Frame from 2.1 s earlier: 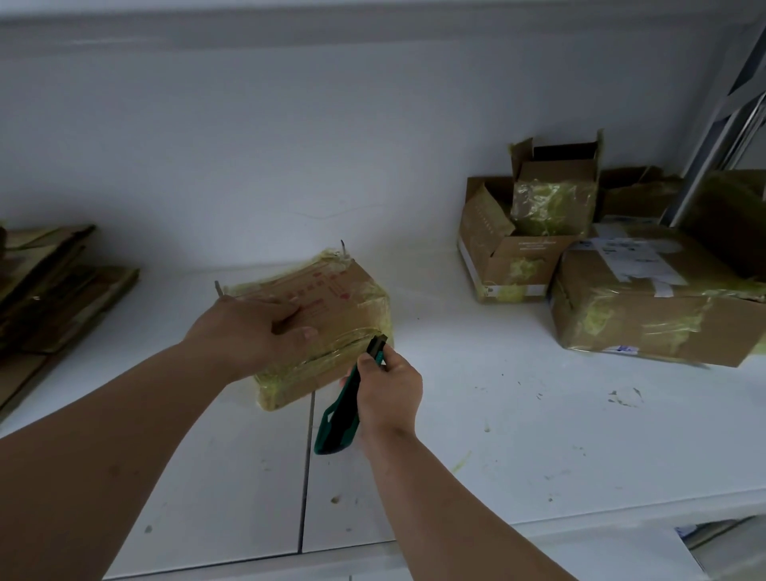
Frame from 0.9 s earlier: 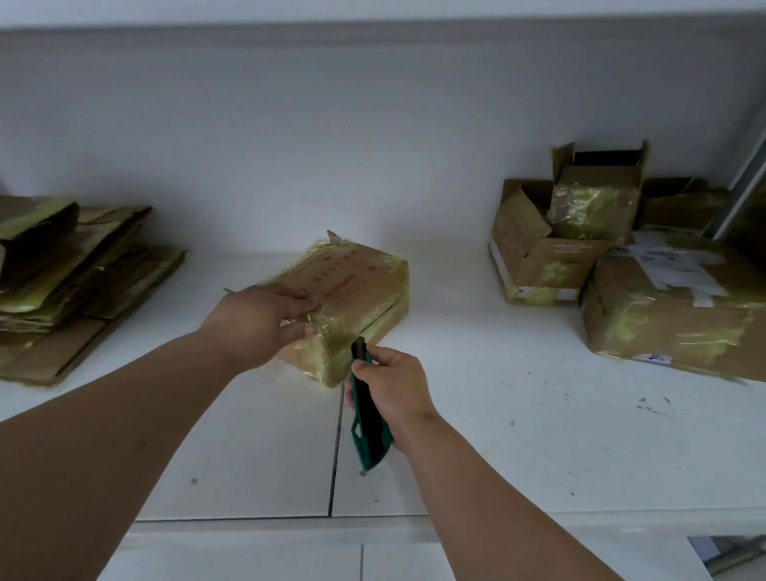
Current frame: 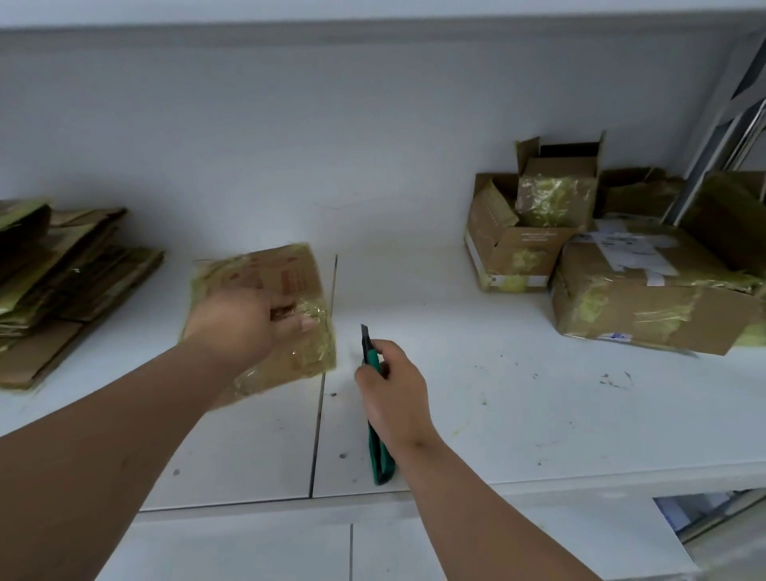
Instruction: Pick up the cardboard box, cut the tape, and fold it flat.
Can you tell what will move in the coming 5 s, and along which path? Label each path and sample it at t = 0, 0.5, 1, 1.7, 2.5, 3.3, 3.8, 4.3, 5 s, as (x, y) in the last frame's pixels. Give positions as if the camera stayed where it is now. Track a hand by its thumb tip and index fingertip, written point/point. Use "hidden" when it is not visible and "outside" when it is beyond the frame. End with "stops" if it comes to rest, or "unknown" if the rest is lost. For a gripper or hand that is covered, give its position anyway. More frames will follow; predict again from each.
cardboard box with red print: (263, 321) (255, 326) (258, 326) (257, 327) (254, 316) (246, 314) (235, 309) (284, 313) (274, 315)
green utility knife: (377, 410) (337, 362) (341, 355) (359, 417) (355, 389) (369, 425) (416, 385) (433, 381) (419, 381)
left hand: (313, 316)/(295, 297) (292, 322)/(295, 286) (292, 321)/(295, 289) (292, 318)/(296, 287) (281, 285)/(287, 280) (267, 285)/(276, 281) (318, 316)/(290, 286) (237, 328)/(276, 304) (255, 350)/(256, 294)
right hand: (367, 372)/(353, 356) (328, 356)/(325, 318) (335, 354)/(320, 326) (346, 384)/(335, 395) (339, 355)/(340, 373) (345, 391)/(338, 402) (396, 383)/(388, 364) (371, 360)/(371, 334) (337, 332)/(345, 342)

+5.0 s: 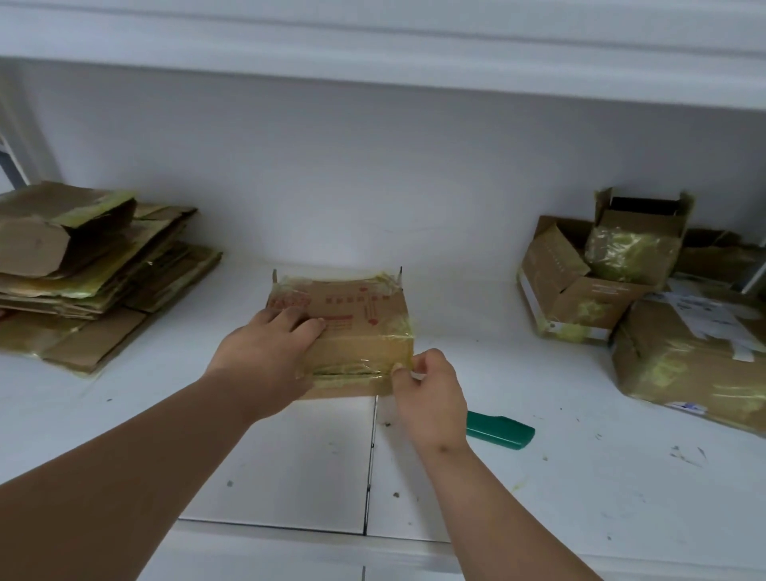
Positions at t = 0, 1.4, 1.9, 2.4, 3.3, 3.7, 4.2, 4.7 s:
cardboard box with red print: (342, 335) (345, 336) (364, 337) (353, 349) (298, 354) (299, 359) stops
left hand: (320, 368)/(327, 312) (317, 329)/(308, 298) (335, 361)/(315, 297) (288, 372)/(308, 297) (194, 401)/(188, 350) (234, 371)/(222, 394) (294, 409)/(277, 361) (291, 375)/(275, 347)
right hand: (401, 361)/(409, 373) (364, 362)/(421, 322) (397, 382)/(419, 338) (427, 373)/(408, 358) (362, 395)/(338, 340) (319, 402)/(327, 371) (312, 402)/(325, 356) (298, 371)/(313, 346)

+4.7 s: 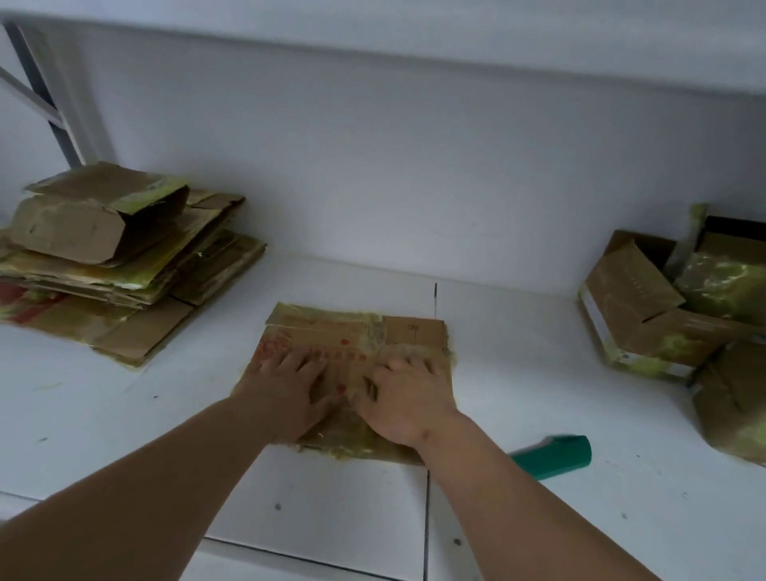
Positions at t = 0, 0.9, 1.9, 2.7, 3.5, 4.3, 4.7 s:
cardboard box with red print: (349, 376) (349, 378) (355, 346) (282, 311) (277, 310) (328, 306) (328, 306)
green utility knife: (541, 461) (541, 461) (541, 461) (541, 461) (541, 461) (650, 489) (729, 511)
left hand: (342, 388)/(323, 353) (314, 377)/(298, 341) (280, 357)/(278, 345) (215, 365)/(230, 329) (235, 322)/(263, 303) (492, 391)/(499, 389) (575, 369)/(598, 356)
right hand: (351, 385)/(364, 356) (351, 388)/(368, 354) (417, 347)/(433, 336) (300, 357)/(368, 322) (335, 383)/(336, 337) (648, 504)/(619, 463) (740, 468)/(725, 425)

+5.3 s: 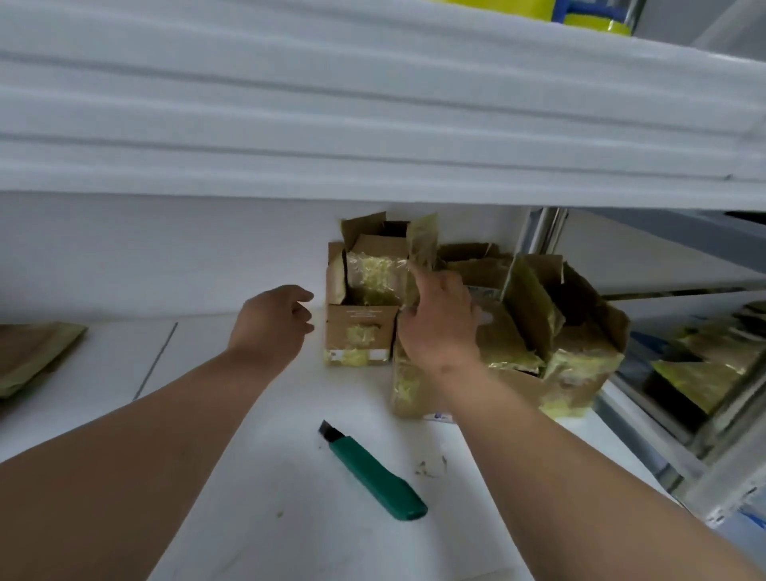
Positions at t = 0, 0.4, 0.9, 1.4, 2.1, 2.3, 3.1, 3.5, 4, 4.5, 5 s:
green utility knife: (375, 474) (375, 474) (375, 474) (375, 474) (375, 474) (376, 474) (286, 421) (277, 417) (277, 415) (281, 414) (268, 411)
small taped box with white label: (383, 261) (384, 260) (359, 251) (200, 312) (100, 452) (117, 436) (168, 446) (166, 444) (165, 446) stops
left hand: (283, 314)/(309, 299) (265, 305)/(296, 280) (298, 285)/(259, 241) (133, 335)/(108, 292) (70, 538)/(73, 404) (100, 517)/(98, 393) (212, 497)/(179, 381) (212, 493)/(182, 378) (203, 511)/(180, 384) (211, 508)/(182, 386) (202, 515)/(179, 388)
right hand: (412, 302)/(409, 261) (388, 266)/(405, 232) (390, 251)/(409, 214) (273, 344)/(258, 319) (281, 464)/(292, 423) (339, 485)/(357, 436) (292, 422)/(276, 393) (270, 424)/(264, 388) (273, 423)/(262, 396) (277, 422)/(268, 390) (274, 422)/(253, 408)

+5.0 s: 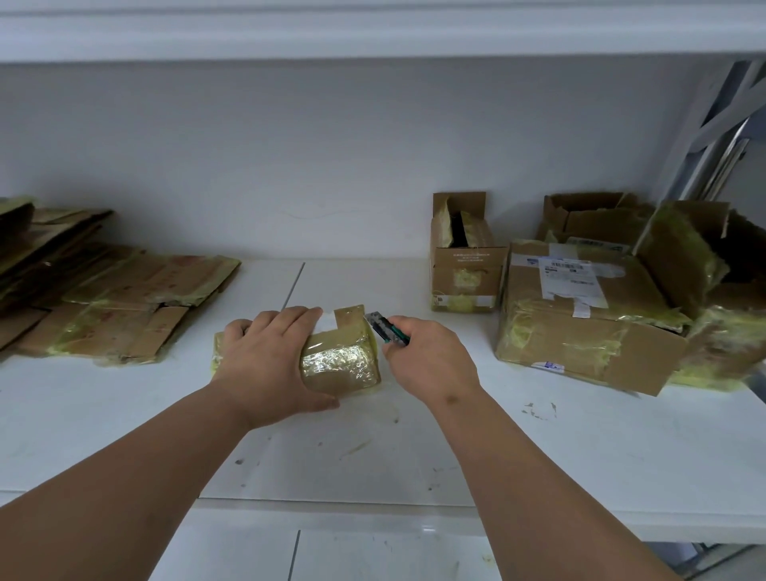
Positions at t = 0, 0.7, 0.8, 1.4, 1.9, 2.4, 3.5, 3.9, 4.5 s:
green utility knife: (391, 332) (390, 334) (394, 340) (422, 364) (404, 402) (346, 409) (387, 375) (370, 358) (355, 388)
small taped box with white label: (306, 351) (307, 351) (306, 351) (305, 350) (291, 382) (276, 365) (268, 406) stops
left hand: (344, 400)/(321, 304) (348, 396)/(322, 301) (348, 393)/(323, 300) (349, 385)/(315, 293) (287, 382)/(295, 310) (273, 345)/(248, 300) (320, 421)/(317, 325) (324, 417)/(320, 325) (327, 420)/(317, 323)
right hand: (396, 341)/(378, 327) (399, 342)/(383, 339) (401, 347)/(384, 339) (419, 371)/(403, 348) (394, 379)/(374, 357) (297, 397)/(333, 344) (383, 372)/(365, 360) (369, 369)/(369, 378) (369, 399)/(354, 403)

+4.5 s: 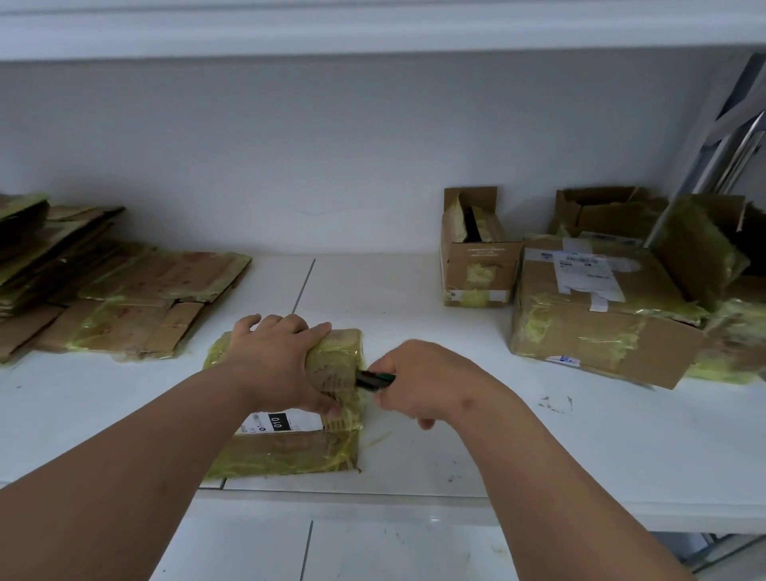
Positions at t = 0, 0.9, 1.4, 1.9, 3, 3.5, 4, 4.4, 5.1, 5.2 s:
green utility knife: (378, 381) (345, 401) (334, 385) (344, 302) (312, 352) (281, 372) (294, 397) (332, 421) (403, 434) (403, 434)
small taped box with white label: (291, 403) (271, 375) (268, 346) (298, 345) (296, 354) (278, 342) (265, 350) (257, 359) (264, 385) (258, 388)
left hand: (349, 413)/(334, 318) (255, 353)/(278, 312) (270, 305)/(246, 266) (321, 288)/(313, 244) (309, 298)/(311, 257) (270, 290)/(256, 260) (234, 302)/(216, 269) (214, 315)/(211, 287) (218, 343)/(226, 336) (222, 352)/(229, 330)
right hand: (390, 392)/(374, 396) (321, 371)/(332, 367) (330, 377)/(334, 355) (369, 313)/(354, 285) (340, 324)/(339, 332) (322, 382)/(317, 369) (346, 401)/(334, 400) (389, 416)/(376, 424) (322, 355)/(331, 322) (291, 365)/(308, 330)

